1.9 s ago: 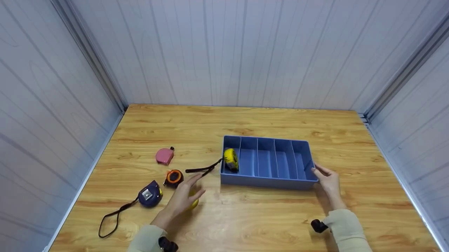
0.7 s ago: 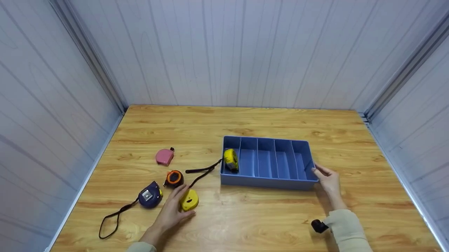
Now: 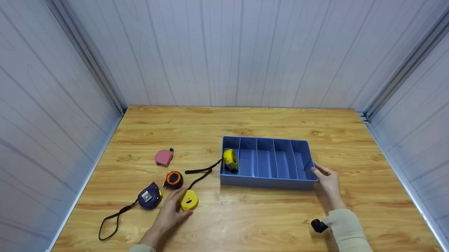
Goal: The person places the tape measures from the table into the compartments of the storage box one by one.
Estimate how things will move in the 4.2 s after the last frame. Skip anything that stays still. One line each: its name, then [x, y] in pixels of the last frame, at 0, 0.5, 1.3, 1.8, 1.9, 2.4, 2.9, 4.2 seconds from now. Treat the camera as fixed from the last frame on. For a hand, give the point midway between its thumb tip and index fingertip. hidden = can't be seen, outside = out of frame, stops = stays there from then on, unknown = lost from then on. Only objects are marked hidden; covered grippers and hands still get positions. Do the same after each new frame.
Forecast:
round yellow tape measure: [189, 200] [189, 200] [193, 198] [197, 193] [198, 192] [204, 188] [210, 183] [226, 173]
left hand: [187, 198] [186, 199] [190, 197] [195, 193] [196, 192] [201, 187] [207, 182] [224, 171]

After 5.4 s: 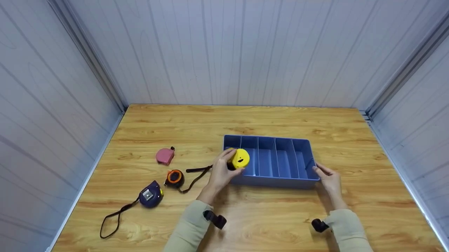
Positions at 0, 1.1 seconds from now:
round yellow tape measure: [240, 159] [247, 153]
left hand: [238, 157] [245, 151]

